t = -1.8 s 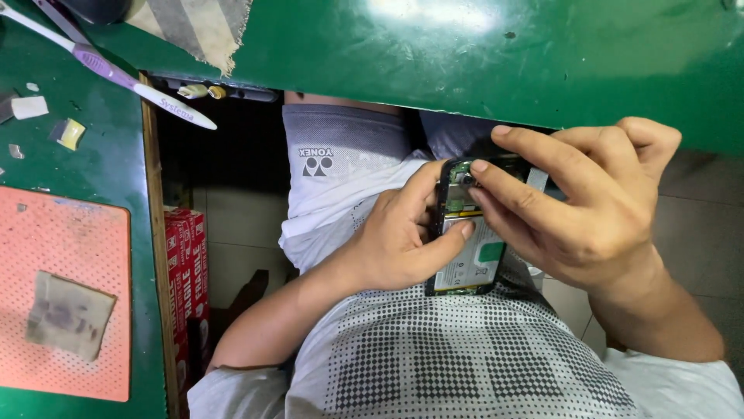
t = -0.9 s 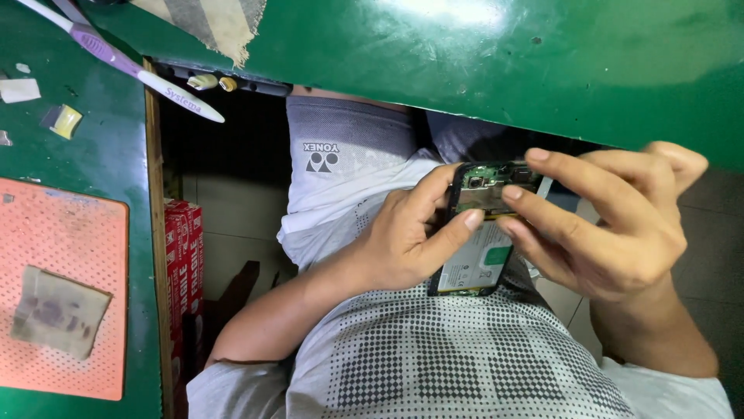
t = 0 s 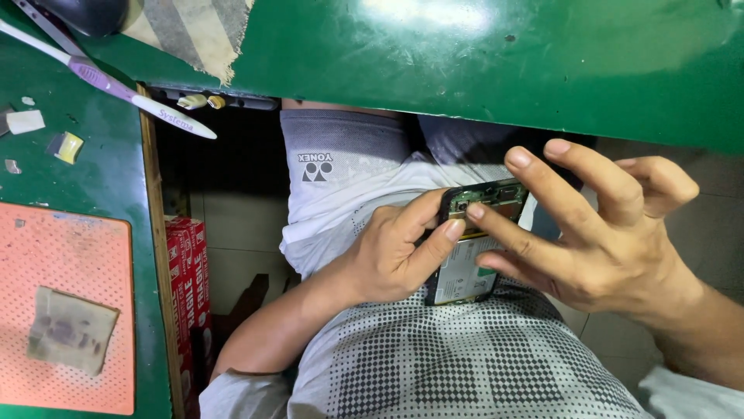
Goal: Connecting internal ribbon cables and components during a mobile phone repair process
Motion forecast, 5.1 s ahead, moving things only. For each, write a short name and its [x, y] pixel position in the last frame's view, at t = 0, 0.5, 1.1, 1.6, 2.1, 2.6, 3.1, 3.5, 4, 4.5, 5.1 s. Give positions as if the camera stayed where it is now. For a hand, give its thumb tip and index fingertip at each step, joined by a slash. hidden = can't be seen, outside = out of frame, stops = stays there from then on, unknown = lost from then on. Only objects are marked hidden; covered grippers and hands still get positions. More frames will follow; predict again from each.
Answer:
opened smartphone with exposed battery: [472, 243] [471, 238] [465, 233] [467, 239] [467, 239] [469, 218] [462, 104] [443, 101] [440, 95] [468, 161] [484, 178]
small black camera module: hidden hidden hidden hidden hidden hidden outside outside outside [560, 57] [506, 106]
left hand: [456, 226]/[471, 206] [452, 218]/[465, 203] [440, 201]/[453, 195] [464, 210]/[464, 193] [478, 236]/[467, 186] [468, 230]/[462, 186] [452, 168]/[436, 53] [428, 159]/[433, 47] [447, 154]/[401, 52] [476, 174]/[456, 99] [487, 204]/[473, 127]
right hand: [479, 266]/[474, 205] [471, 284]/[471, 198] [551, 248]/[547, 163] [502, 208]/[508, 178] [502, 204]/[504, 178] [513, 182]/[518, 157] outside outside outside [560, 70]/[596, 26] [517, 116]/[512, 117]

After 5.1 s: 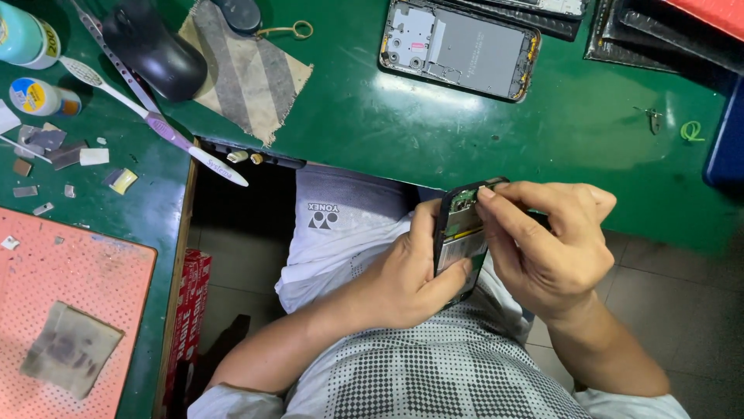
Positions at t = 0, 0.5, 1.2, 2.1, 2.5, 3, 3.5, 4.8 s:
opened smartphone with exposed battery: [464, 242] [461, 248] [451, 274] [468, 170] [464, 155] [464, 153] [464, 153] [457, 149]
small black camera module: [479, 193] [476, 208] hidden hidden hidden hidden hidden hidden
left hand: [465, 263]/[457, 202] [460, 273]/[454, 213] [459, 288]/[470, 220] [447, 213]/[479, 127] [444, 192]/[474, 105] [389, 47]/[386, 44] [399, 46]/[379, 44] [474, 190]/[464, 130]
right hand: [489, 199]/[485, 200] [484, 220]/[481, 208] [471, 280]/[470, 224] [515, 177]/[537, 135] [513, 178]/[547, 125] [530, 180]/[557, 127] [560, 162]/[568, 134] [516, 129]/[517, 134]

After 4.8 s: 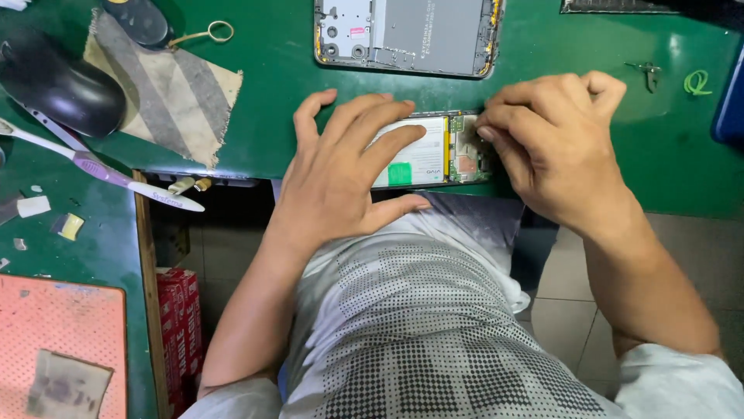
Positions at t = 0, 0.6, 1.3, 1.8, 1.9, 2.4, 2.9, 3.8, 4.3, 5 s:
opened smartphone with exposed battery: [418, 150] [415, 149] [414, 149] [416, 148] [417, 148] [413, 156] [429, 194] [427, 300] [412, 290] [410, 296]
left hand: [437, 202]/[419, 133] [423, 189]/[403, 133] [415, 189]/[390, 133] [416, 189]/[391, 135] [417, 189]/[391, 136] [414, 195]/[389, 154] [424, 219]/[397, 209] [422, 295]/[391, 205] [418, 275]/[398, 248] [417, 274]/[402, 243]
right hand: [484, 119]/[486, 124] [460, 127]/[462, 129] [454, 117]/[457, 121] [458, 109]/[460, 121] [461, 116]/[463, 122] [463, 118]/[464, 113] [484, 176]/[481, 164] [476, 260]/[452, 254] [443, 291]/[438, 265] [461, 269]/[446, 260]

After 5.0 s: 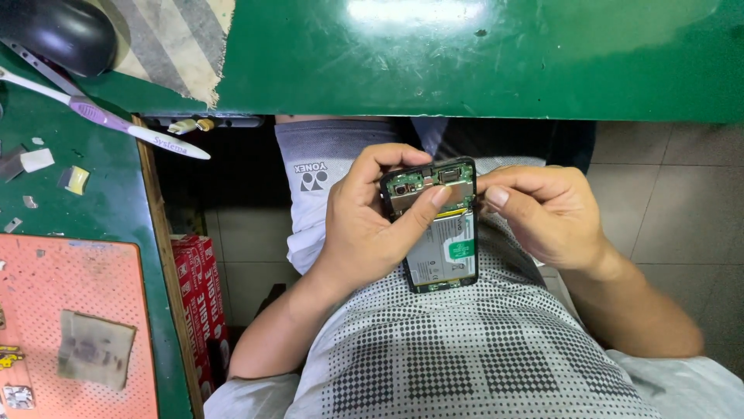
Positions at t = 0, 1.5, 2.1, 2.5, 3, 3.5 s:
opened smartphone with exposed battery: [434, 225] [237, 261] [191, 264] [216, 278] [309, 128] outside
purple and white toothbrush: [99, 114] [92, 125] outside stops
metal tweezers: [46, 70] [46, 70] [46, 70] outside outside outside
left hand: [441, 193]/[422, 160] [209, 235]/[233, 195] [159, 231]/[183, 204] [176, 245]/[210, 226] [260, 51]/[272, 11] outside
right hand: [488, 195]/[470, 189] [47, 132]/[79, 107] [15, 78]/[8, 83] outside outside outside

